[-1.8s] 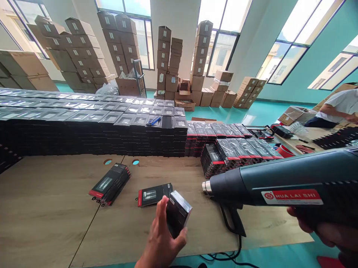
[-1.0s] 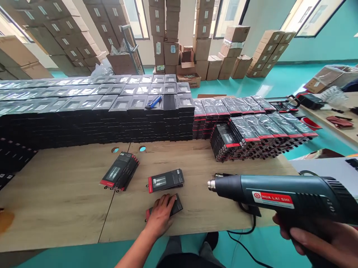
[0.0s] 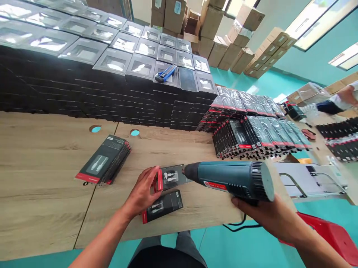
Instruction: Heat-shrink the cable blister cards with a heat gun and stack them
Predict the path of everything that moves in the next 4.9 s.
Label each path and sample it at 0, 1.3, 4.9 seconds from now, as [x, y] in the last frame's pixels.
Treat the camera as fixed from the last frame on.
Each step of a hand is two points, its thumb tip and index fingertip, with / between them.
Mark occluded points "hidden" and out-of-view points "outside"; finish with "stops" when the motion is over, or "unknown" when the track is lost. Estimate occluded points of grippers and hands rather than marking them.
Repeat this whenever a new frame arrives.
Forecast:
teal heat gun: [232, 179] [209, 160] [200, 154]
bundle of black-and-red cable packs: [172, 177] [152, 183] [169, 184]
left hand: [159, 187]/[159, 167] [134, 196]/[120, 167] [150, 213]/[143, 179]
right hand: [235, 198]/[234, 190] [202, 166]/[202, 168] [192, 189]/[196, 176]

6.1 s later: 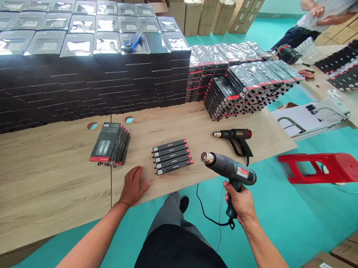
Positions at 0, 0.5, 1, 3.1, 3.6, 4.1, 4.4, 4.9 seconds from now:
teal heat gun: [234, 171] [240, 185] [232, 194] [190, 163] [196, 169] [201, 175] [206, 179] [197, 183]
bundle of black-and-red cable packs: [174, 164] [174, 164] [177, 169] [177, 171] [173, 173] [179, 170] [179, 170] [176, 169]
left hand: [149, 181]/[144, 168] [164, 180]/[159, 171] [163, 183]/[166, 179] [168, 180]/[165, 168] [168, 180]/[166, 168] [168, 180]/[166, 169] [168, 180]/[167, 171] [167, 178]/[167, 174]
right hand: [224, 181]/[225, 188] [228, 194]/[228, 204] [218, 206]/[223, 207] [190, 177]/[194, 177] unknown

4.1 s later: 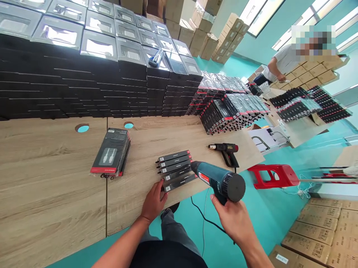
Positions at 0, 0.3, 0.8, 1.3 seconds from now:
teal heat gun: [216, 184] [220, 188] [211, 191] [210, 204]

